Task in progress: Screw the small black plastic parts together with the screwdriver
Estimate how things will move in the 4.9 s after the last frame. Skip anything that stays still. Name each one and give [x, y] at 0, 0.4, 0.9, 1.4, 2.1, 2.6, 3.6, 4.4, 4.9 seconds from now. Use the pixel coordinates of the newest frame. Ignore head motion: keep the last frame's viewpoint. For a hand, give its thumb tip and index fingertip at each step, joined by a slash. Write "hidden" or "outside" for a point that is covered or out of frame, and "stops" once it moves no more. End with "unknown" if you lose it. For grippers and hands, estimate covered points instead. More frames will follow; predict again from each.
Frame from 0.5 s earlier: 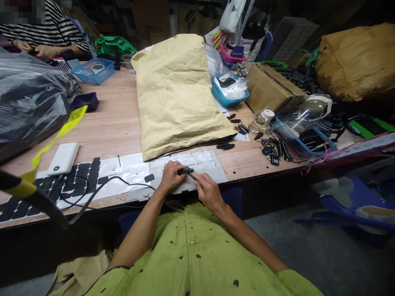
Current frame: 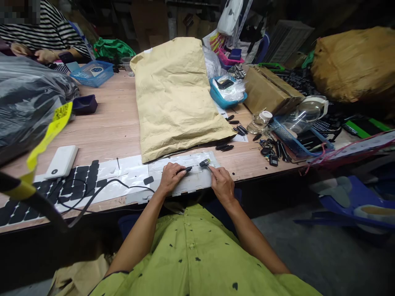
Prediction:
small black plastic part: [186, 169] [184, 168] [182, 172] [187, 176] [188, 178] [189, 175] hidden hidden hidden
left hand: [185, 171]/[187, 170] [182, 168]/[184, 168] [182, 169]/[186, 169] [188, 172]/[192, 173] [190, 172]/[190, 181] [192, 176]/[193, 170] [186, 201]/[183, 207] [180, 150]/[183, 146] [178, 147]/[184, 140]

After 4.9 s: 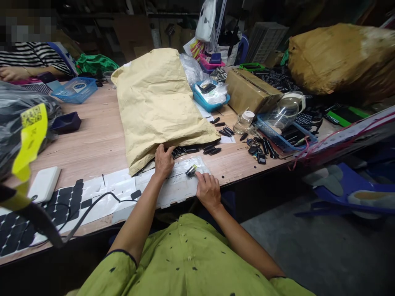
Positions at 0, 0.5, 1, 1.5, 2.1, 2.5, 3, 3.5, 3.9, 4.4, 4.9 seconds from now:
small metal hammer: [194, 171] [194, 171] [194, 171] [195, 172] [198, 174] [190, 178] [184, 181] [200, 167] stops
small black plastic part: hidden hidden [174, 163] [173, 179] [180, 177] [181, 177] [180, 177] [180, 175] [177, 174] hidden hidden
left hand: [169, 155]/[174, 148] [173, 155]/[176, 155] [174, 162]/[174, 162] [170, 181]/[172, 175] [179, 180]/[180, 176] [180, 180]/[181, 177] [180, 180]/[181, 177] [179, 177]/[180, 175] [173, 174]/[177, 181] [180, 214]/[184, 210] [161, 173]/[165, 167]
right hand: [200, 181]/[195, 172] [200, 180]/[196, 172] [200, 179]/[196, 171] [202, 179]/[198, 171] [202, 181]/[198, 180] [195, 185]/[187, 178] [191, 188]/[182, 180] [208, 175]/[201, 169] stops

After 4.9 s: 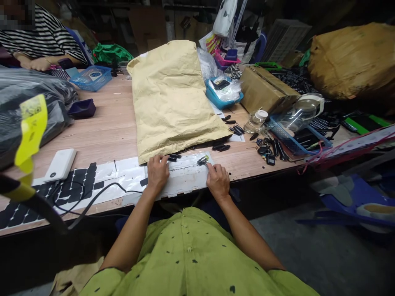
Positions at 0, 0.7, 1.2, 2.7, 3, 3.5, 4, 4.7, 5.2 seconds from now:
small black plastic part: [170, 160] [186, 167] [185, 167] [188, 168] [188, 164] [192, 176] hidden hidden hidden
left hand: [167, 165]/[171, 159] [186, 169]/[186, 165] [183, 170]/[184, 167] [186, 171]/[188, 168] [183, 165]/[187, 168] [186, 175]/[188, 178] [181, 205]/[185, 204] [169, 157]/[174, 154] [175, 160]/[176, 159]

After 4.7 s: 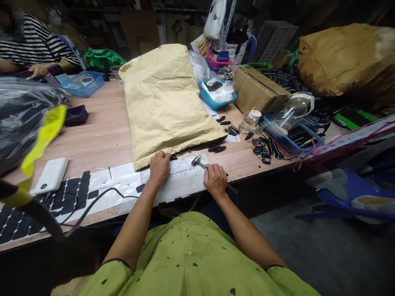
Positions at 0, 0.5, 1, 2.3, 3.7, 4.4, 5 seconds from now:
small metal hammer: [200, 164] [200, 163] [200, 163] [190, 173] [205, 162] stops
small black plastic part: [172, 158] [174, 162] [184, 171] [183, 172] [197, 206] hidden hidden
left hand: [166, 161]/[171, 157] [172, 163]/[173, 162] [182, 175]/[182, 171] [183, 175]/[183, 172] [191, 203]/[190, 208] [189, 184]/[190, 186] [169, 157]/[172, 152]
right hand: [207, 170]/[205, 166] [206, 170]/[204, 166] [206, 170]/[204, 166] [197, 178]/[191, 176] [210, 169]/[208, 166] stops

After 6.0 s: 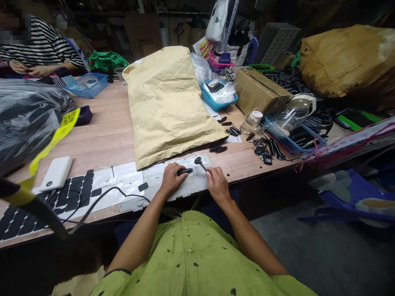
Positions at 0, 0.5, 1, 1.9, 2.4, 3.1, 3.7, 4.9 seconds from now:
small metal hammer: [202, 165] [195, 172] [193, 173] [205, 164] [203, 164] [202, 165] [202, 164] [195, 173]
small black plastic part: [185, 170] [185, 172] [186, 171] [196, 199] hidden hidden hidden hidden
small black plastic part: hidden hidden hidden hidden hidden hidden [173, 155] [183, 173]
left hand: [185, 173]/[186, 170] [186, 174]/[188, 171] [187, 174]/[188, 172] [193, 199]/[195, 198] [186, 214]/[186, 213] [172, 155]/[170, 154] [175, 156]/[173, 157] [183, 175]/[185, 174]
right hand: [209, 172]/[204, 170] [202, 178]/[196, 175] [199, 179]/[193, 176] [210, 170]/[208, 167] [209, 170]/[208, 167] [208, 171]/[206, 168] [208, 171]/[206, 167] [201, 180]/[195, 175]

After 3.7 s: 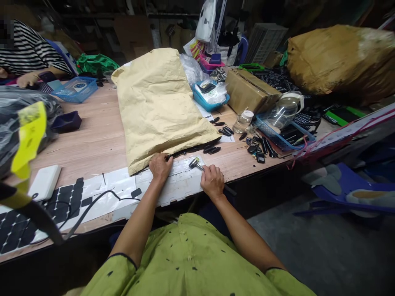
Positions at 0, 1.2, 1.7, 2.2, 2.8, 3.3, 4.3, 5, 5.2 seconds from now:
small metal hammer: [197, 165] [190, 175] [185, 178] [205, 165] [204, 164] [203, 165] stops
small black plastic part: [167, 157] [179, 175] [181, 174] [184, 174] hidden hidden hidden hidden hidden
left hand: [169, 158]/[168, 159] [179, 177]/[180, 176] [179, 177]/[181, 175] [179, 174]/[181, 176] [182, 209]/[184, 213] [186, 184]/[189, 187] [177, 149]/[173, 151] [177, 177]/[179, 173] [178, 177]/[179, 173]
right hand: [204, 171]/[202, 168] [197, 181]/[190, 177] [192, 183]/[186, 180] [211, 171]/[209, 167] [210, 170]/[208, 166] [209, 171]/[207, 167] [208, 171]/[206, 167] [209, 170]/[206, 166] [206, 172]/[200, 168]

